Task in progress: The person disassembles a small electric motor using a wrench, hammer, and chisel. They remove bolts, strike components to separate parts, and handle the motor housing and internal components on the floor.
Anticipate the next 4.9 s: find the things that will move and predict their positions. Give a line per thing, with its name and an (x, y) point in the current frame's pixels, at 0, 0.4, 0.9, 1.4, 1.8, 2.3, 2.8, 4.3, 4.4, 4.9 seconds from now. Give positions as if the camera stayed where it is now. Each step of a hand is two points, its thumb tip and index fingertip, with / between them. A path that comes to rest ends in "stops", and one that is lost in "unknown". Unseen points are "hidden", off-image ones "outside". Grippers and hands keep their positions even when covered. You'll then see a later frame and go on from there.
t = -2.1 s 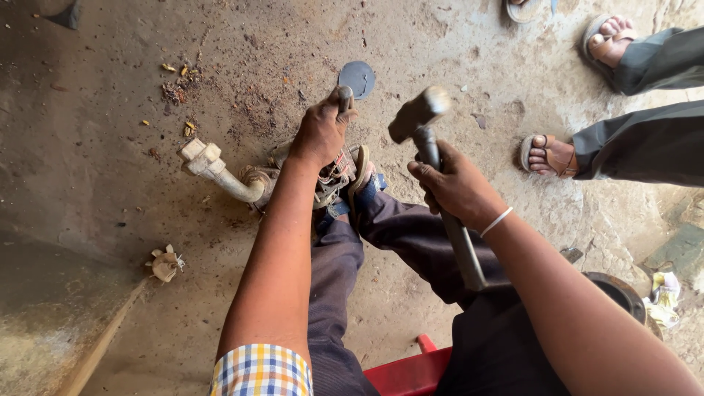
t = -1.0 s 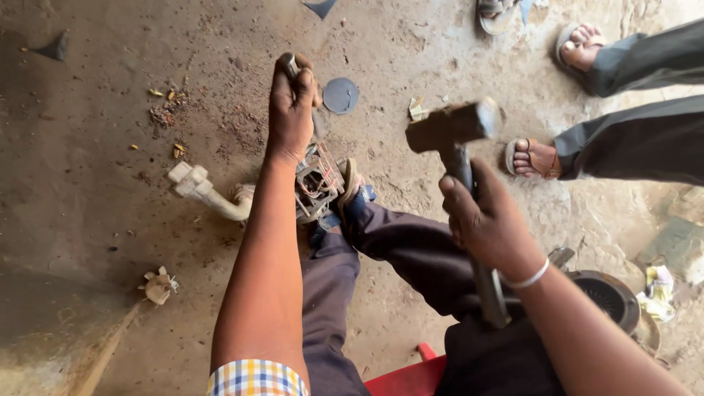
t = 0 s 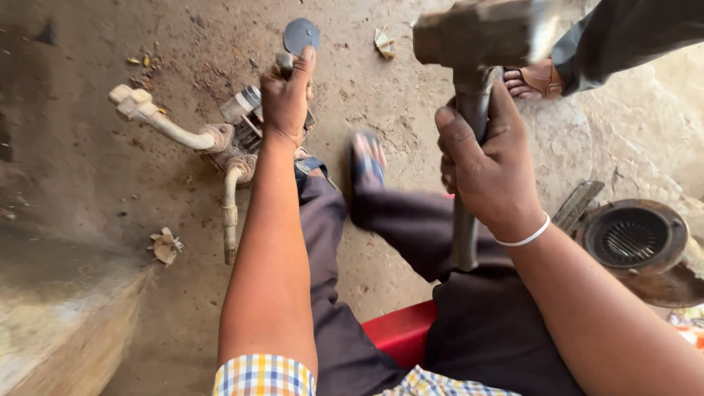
short steel sledgehammer: (473, 101) (425, 91) (406, 99) (383, 116) (351, 62) (415, 123) (403, 123) (418, 119) (424, 117) (476, 70)
steel chisel: (286, 79) (296, 81) (297, 88) (309, 89) (320, 86) (303, 83) (313, 88) (362, 132) (368, 145) (353, 146)
left hand: (311, 40)/(302, 74) (323, 47)/(311, 83) (319, 56)/(315, 89) (330, 56)/(328, 91) (340, 57)/(341, 84) (323, 44)/(314, 82) (333, 54)/(325, 90) (393, 134)/(388, 132) (401, 151)/(397, 147) (384, 158)/(378, 158)
right hand: (440, 116)/(453, 122) (401, 108)/(418, 119) (387, 119)/(407, 125) (384, 133)/(392, 129) (355, 62)/(364, 48) (408, 144)/(418, 142) (398, 144)/(411, 142) (409, 141)/(423, 138) (415, 138)/(425, 134) (449, 107)/(450, 82)

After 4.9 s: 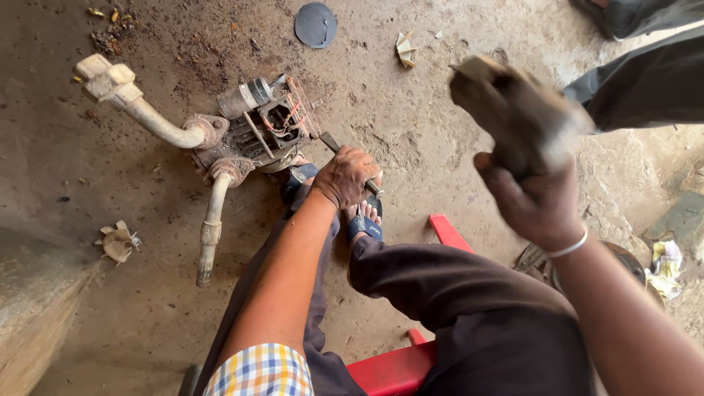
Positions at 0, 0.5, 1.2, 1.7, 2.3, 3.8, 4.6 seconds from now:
short steel sledgehammer: (523, 137) (501, 248) (444, 202) (462, 155) (425, 139) (434, 131) (432, 139)
steel chisel: (351, 164) (352, 157) (352, 160) (299, 94) (243, 68) (148, 210) outside
rusty electric pump motor with pipes: (249, 134) (249, 134) (249, 134) (249, 134) (249, 134) (249, 112) (216, 69)
left hand: (383, 182)/(377, 182) (378, 165)/(372, 165) (378, 175)/(382, 177) (340, 66)/(332, 71) (253, 70)/(244, 65) (196, 203)/(159, 206) (85, 7)/outside
right hand: (478, 162)/(485, 136) (445, 220)/(459, 214) (437, 216)/(442, 200) (433, 176)/(442, 157) (419, 144)/(429, 136) (309, 109)/(298, 94) (425, 142)/(431, 134)

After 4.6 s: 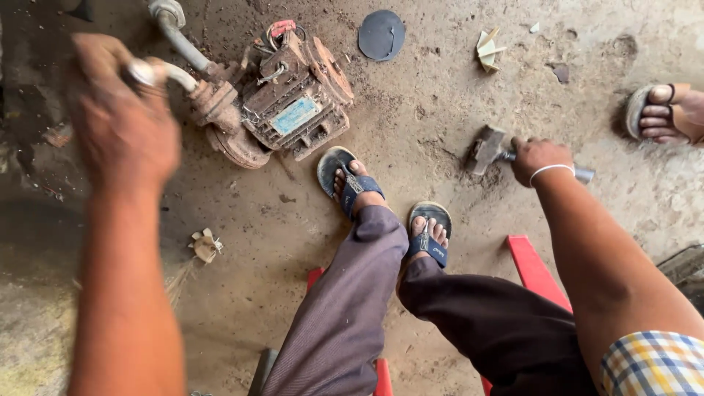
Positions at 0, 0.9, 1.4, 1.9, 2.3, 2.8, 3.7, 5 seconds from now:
short steel sledgehammer: (513, 157) (569, 193) (579, 172) (552, 179) (560, 179) (502, 177) (526, 142) (344, 58)
steel chisel: (132, 75) (370, 96) (387, 80) (384, 92) (379, 92) (370, 89) (383, 97) (239, 60)
left hand: (151, 76)/(133, 68) (421, 81)/(398, 89) (444, 70)/(428, 60) (435, 76)/(417, 91) (423, 75)/(408, 84) (411, 65)/(395, 84) (436, 81)/(411, 102) (244, 7)/(264, 27)
right hand: (504, 156)/(513, 145) (529, 189)/(528, 211) (529, 178)/(531, 167) (508, 190)/(515, 187) (514, 192)/(522, 192) (479, 193)/(492, 190) (493, 154)/(508, 159) (375, 91)/(411, 55)

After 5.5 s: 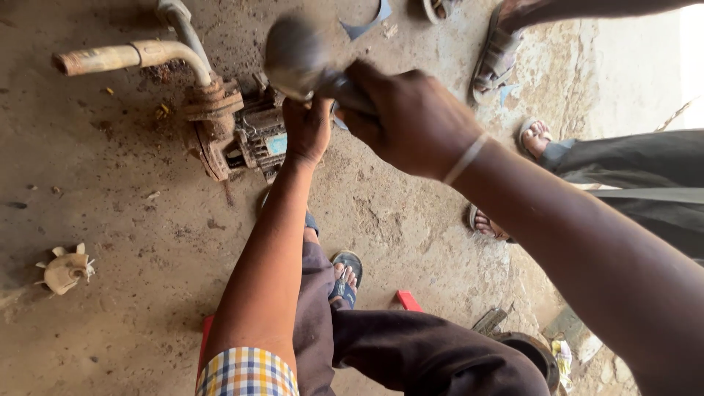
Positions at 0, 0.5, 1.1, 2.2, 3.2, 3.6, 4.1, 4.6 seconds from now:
short steel sledgehammer: (343, 90) (404, 122) (428, 225) (416, 206) (415, 203) (406, 218) (418, 216) (410, 217)
steel chisel: (303, 105) (288, 92) (310, 117) (309, 108) (311, 113) (299, 110) (306, 109) (307, 114)
rusty electric pump motor with pipes: (253, 130) (253, 130) (237, 128) (247, 129) (253, 128) (248, 131) (260, 131) (262, 131)
left hand: (328, 81)/(330, 89) (319, 62)/(313, 84) (326, 111)/(321, 100) (321, 123)/(316, 107) (319, 123)/(310, 111) (312, 126)/(292, 112) (320, 121)/(307, 118) (319, 123)/(306, 112)
right hand: (339, 110)/(349, 85) (397, 156)/(411, 129) (419, 223)/(414, 234) (414, 197)/(406, 210) (415, 197)/(404, 206) (408, 195)/(398, 210) (420, 200)/(411, 211) (413, 201)/(403, 213)

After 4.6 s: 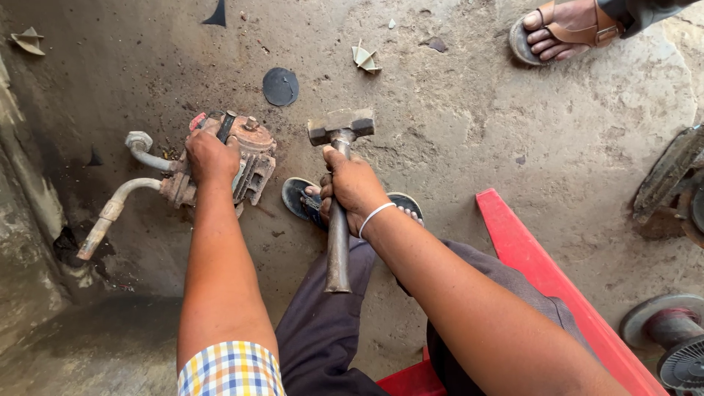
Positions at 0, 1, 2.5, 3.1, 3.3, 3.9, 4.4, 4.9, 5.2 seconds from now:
short steel sledgehammer: (340, 163) (343, 159) (368, 147) (354, 123) (351, 128) (355, 142) (354, 141) (346, 127) (342, 130)
steel chisel: (222, 134) (222, 264) (334, 206) (301, 141) (296, 136) (288, 126) (289, 144) (292, 135) (287, 134)
left hand: (236, 132)/(223, 131) (227, 238)/(228, 236) (367, 197)/(349, 190) (338, 130)/(327, 130) (331, 121)/(319, 122) (302, 98)/(303, 114) (305, 114)/(310, 124) (305, 105)/(315, 124) (294, 100)/(305, 123)
right hand: (328, 148)/(331, 164) (329, 144)/(332, 162) (351, 120)/(354, 140) (338, 138)/(353, 138) (338, 147)/(352, 148) (345, 157)/(358, 151) (341, 150)/(351, 144) (335, 146)/(348, 141) (333, 150)/(347, 143)

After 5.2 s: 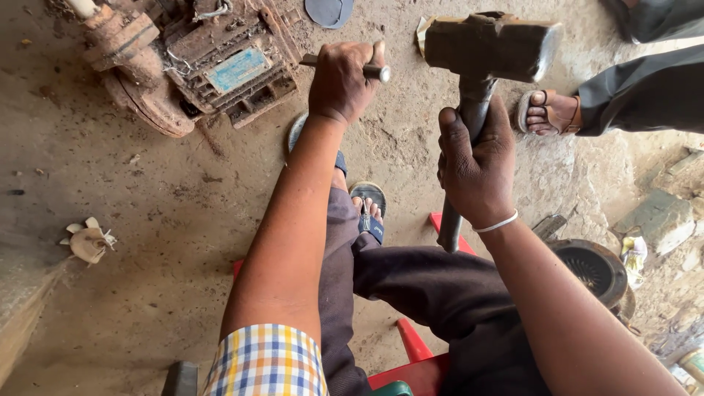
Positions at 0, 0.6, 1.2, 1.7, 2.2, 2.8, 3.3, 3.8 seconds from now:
short steel sledgehammer: (474, 103) (517, 148) (497, 89) (643, 141) (510, 117) (485, 145) (481, 148) hidden
steel chisel: (344, 67) (342, 60) (353, 69) (343, 59) (357, 82) (352, 70) (347, 59) (347, 48)
left hand: (388, 36)/(372, 68) (388, 32)/(374, 50) (399, 43)/(382, 68) (388, 30)/(372, 53) (400, 54)/(381, 76) (397, 38)/(381, 70) (396, 30)/(380, 57) (387, 37)/(378, 30)
right hand: (449, 119)/(461, 119) (526, 103)/(515, 108) (467, 97)/(478, 101) (653, 126)/(647, 109) (479, 134)/(485, 137) (459, 157)/(468, 163) (455, 159)/(466, 165) unknown

